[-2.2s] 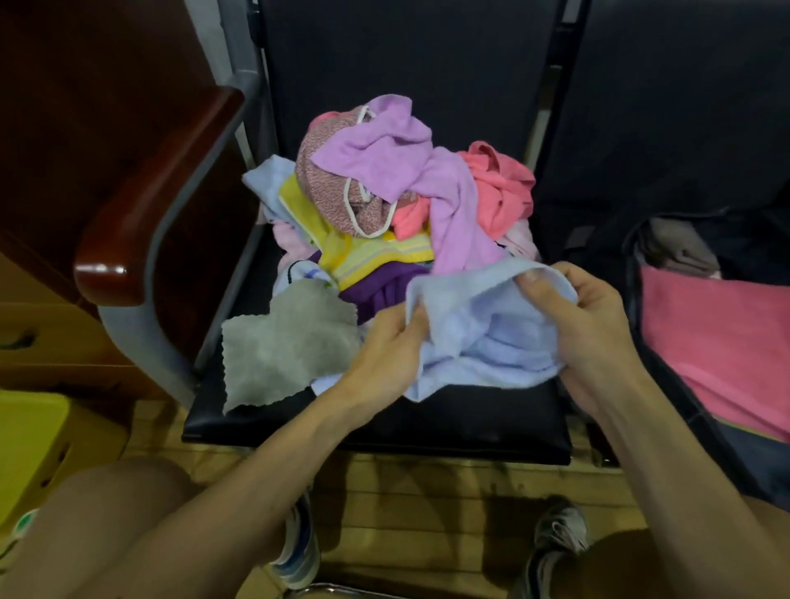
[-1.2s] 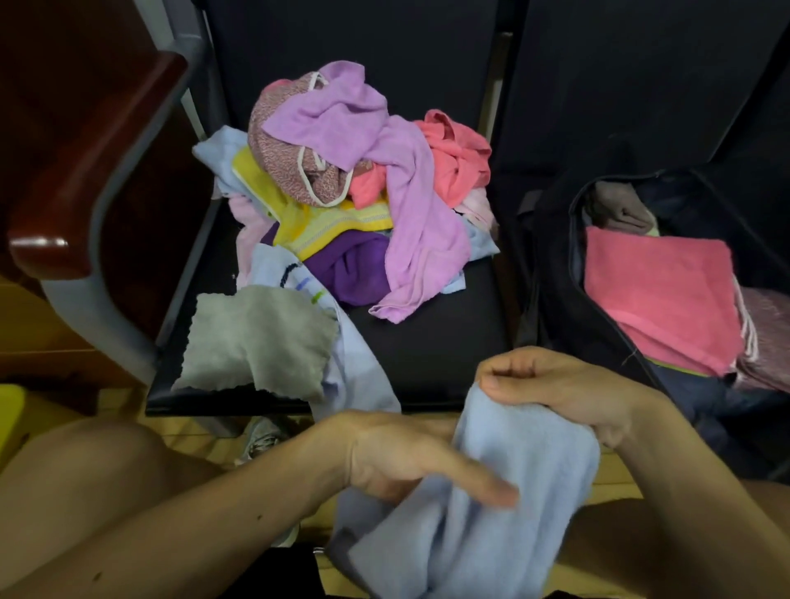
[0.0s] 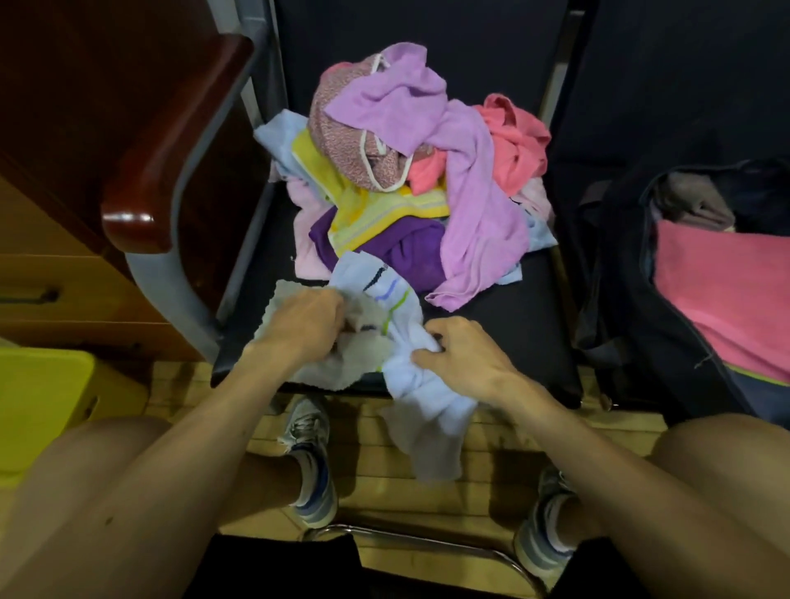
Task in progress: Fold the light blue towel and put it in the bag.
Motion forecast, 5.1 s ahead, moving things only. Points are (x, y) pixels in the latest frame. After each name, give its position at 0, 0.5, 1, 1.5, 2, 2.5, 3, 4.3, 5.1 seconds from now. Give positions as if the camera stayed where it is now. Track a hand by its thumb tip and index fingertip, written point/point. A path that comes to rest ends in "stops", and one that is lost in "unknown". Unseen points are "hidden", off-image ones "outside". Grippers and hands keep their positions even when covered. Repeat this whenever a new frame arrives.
light blue striped towel: (417, 377) (569, 504) (543, 468) (500, 412) (522, 373) (503, 380) (518, 377) (500, 418) (502, 398)
small gray towel with mauve reverse: (327, 340) (336, 302) (392, 349) stops
left hand: (331, 313)/(331, 324) (421, 292)/(422, 290) (544, 443)/(493, 429) (456, 385)/(403, 368) (409, 314)/(395, 297) (374, 296)/(358, 299) (409, 261)/(415, 277) (524, 327)/(547, 327) (496, 315)/(515, 322)
right hand: (418, 355)/(447, 354) (505, 436)/(524, 443) (516, 343)/(534, 367) (615, 351)/(635, 341) (684, 295)/(681, 293) (697, 298)/(687, 297) (686, 297)/(650, 322) (644, 300)/(531, 323) (559, 371)/(550, 356)

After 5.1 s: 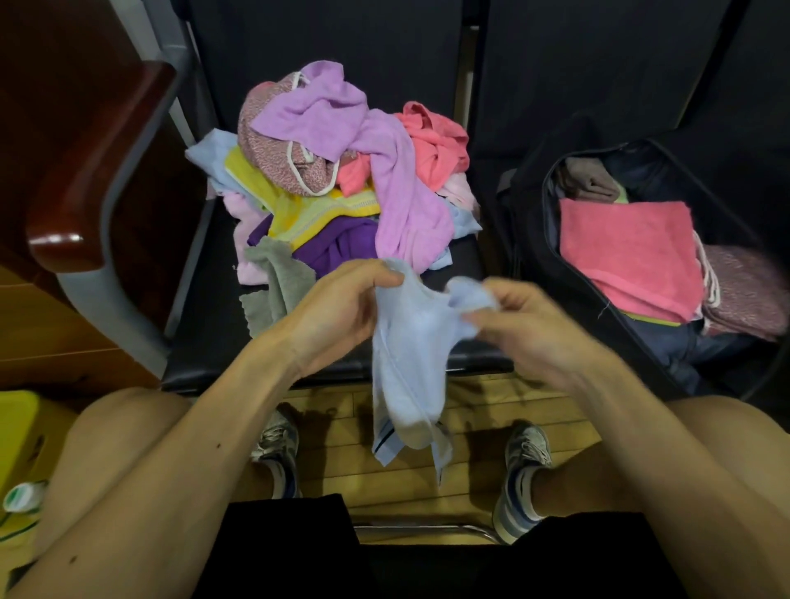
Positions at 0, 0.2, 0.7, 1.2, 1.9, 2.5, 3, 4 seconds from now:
light blue striped towel: (417, 352) (435, 336) (449, 353) (370, 337) (491, 375) (456, 456) (431, 410) (428, 349)
left hand: (404, 282)/(418, 284) (372, 253)/(390, 254) (392, 271)/(414, 288) (339, 233)/(364, 236) (427, 302)/(442, 319) (461, 394)/(464, 398) (406, 342)/(409, 348) (382, 320)/(386, 285)
right hand: (456, 319)/(457, 313) (490, 282)/(522, 282) (500, 264)/(502, 274) (388, 401)/(379, 394) (530, 276)/(527, 276) (465, 368)/(445, 393) (469, 354)/(448, 351) (483, 296)/(505, 247)

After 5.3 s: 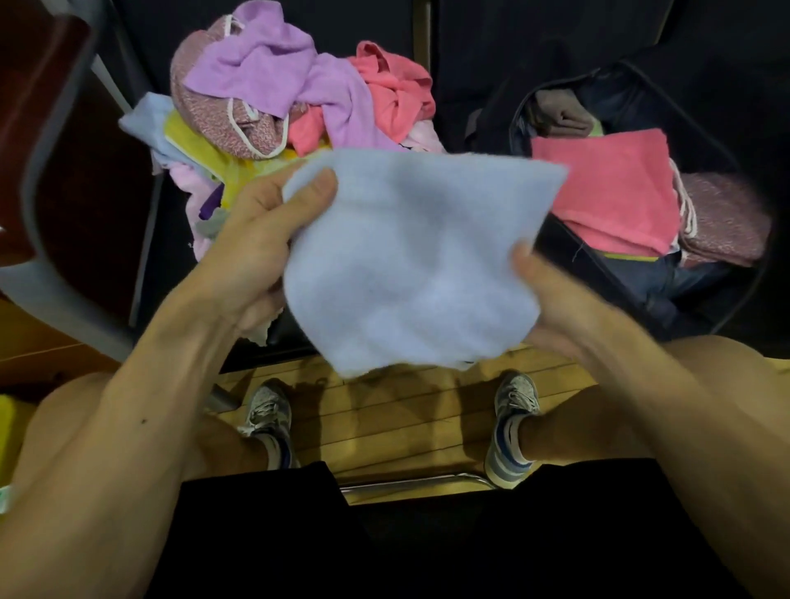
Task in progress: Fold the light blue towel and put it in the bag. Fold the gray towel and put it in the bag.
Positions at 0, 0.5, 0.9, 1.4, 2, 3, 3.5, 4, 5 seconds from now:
light blue striped towel: (413, 253) (457, 332) (494, 293) (415, 276) (395, 280) (407, 266) (428, 267) (656, 212) (749, 203)
left hand: (333, 181)/(366, 179) (312, 175)/(419, 215) (427, 267)/(437, 258) (331, 207)/(357, 214) (358, 265)/(355, 230) (362, 221)/(360, 194) (394, 267)/(385, 203) (637, 216)/(636, 148) (710, 177)/(704, 133)
right hand: (517, 253)/(442, 250) (482, 251)/(442, 235) (532, 200)/(509, 212) (457, 233)/(501, 200) (451, 267)/(456, 222) (490, 216)/(433, 227) (476, 249)/(467, 228) (703, 196)/(690, 192) outside

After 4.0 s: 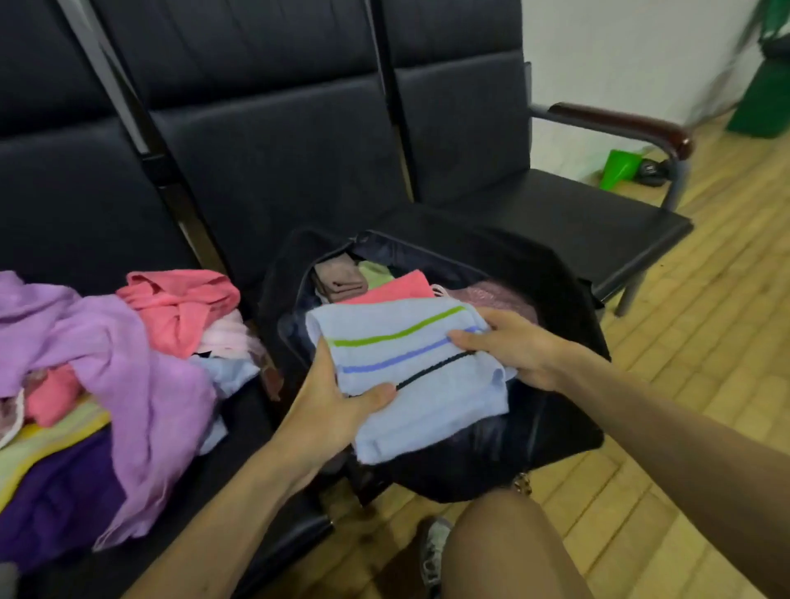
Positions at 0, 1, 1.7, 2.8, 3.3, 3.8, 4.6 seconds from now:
light blue striped towel: (413, 371) (503, 310) (402, 362) stops
small gray towel with mauve reverse: outside outside outside outside outside outside (160, 569)
left hand: (393, 388)/(367, 325) (462, 303)/(442, 270) outside outside outside outside/(147, 582) (101, 584)/(158, 563)
right hand: (448, 338)/(442, 332) (513, 281)/(525, 264) (84, 587)/(89, 583) outside outside outside/(160, 582) (190, 522)/(188, 491)

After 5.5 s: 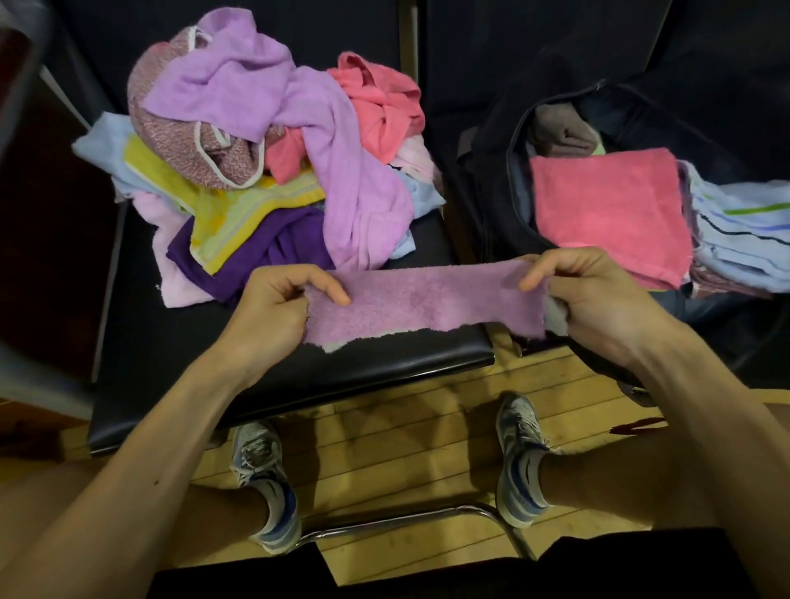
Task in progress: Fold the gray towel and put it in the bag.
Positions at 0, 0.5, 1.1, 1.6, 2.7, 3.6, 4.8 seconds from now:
small gray towel with mauve reverse: (430, 300) (416, 301) (387, 345) (408, 389) (416, 322) (421, 323) (599, 188)
left hand: (302, 314)/(350, 305) (319, 301)/(352, 289) (400, 338)/(405, 309) (375, 289)/(366, 259) (392, 319)/(417, 304) (378, 278)/(389, 249) (588, 198)/(590, 192)
right hand: (528, 295)/(519, 292) (520, 291)/(495, 286) (430, 363)/(420, 286) (403, 359)/(385, 350) (441, 318)/(422, 314) (419, 329)/(405, 314) (609, 186)/(618, 183)

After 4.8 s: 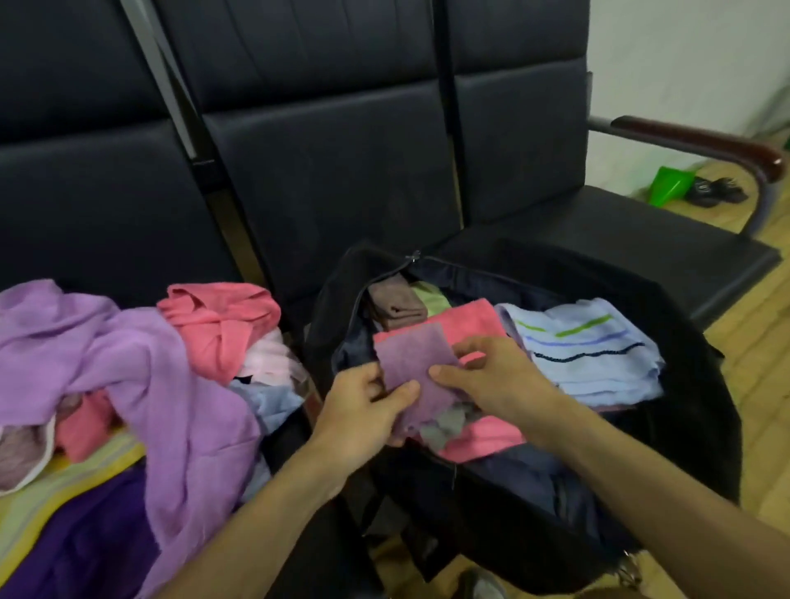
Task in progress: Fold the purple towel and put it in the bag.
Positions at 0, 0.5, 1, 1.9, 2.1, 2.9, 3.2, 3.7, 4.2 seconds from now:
small gray towel with mauve reverse: (420, 377) (427, 289) stops
light purple towel: (136, 383) (136, 383) (136, 383) (136, 383) (153, 384) (209, 523) outside outside outside
left hand: (415, 387)/(414, 381) (425, 298)/(409, 305) (398, 285)/(396, 287) (142, 547)/(144, 546) (132, 546)/(140, 539) outside unknown
right hand: (427, 372)/(439, 362) (433, 298)/(443, 293) (445, 293)/(453, 294) (161, 550)/(206, 551) (191, 528)/(199, 546) unknown

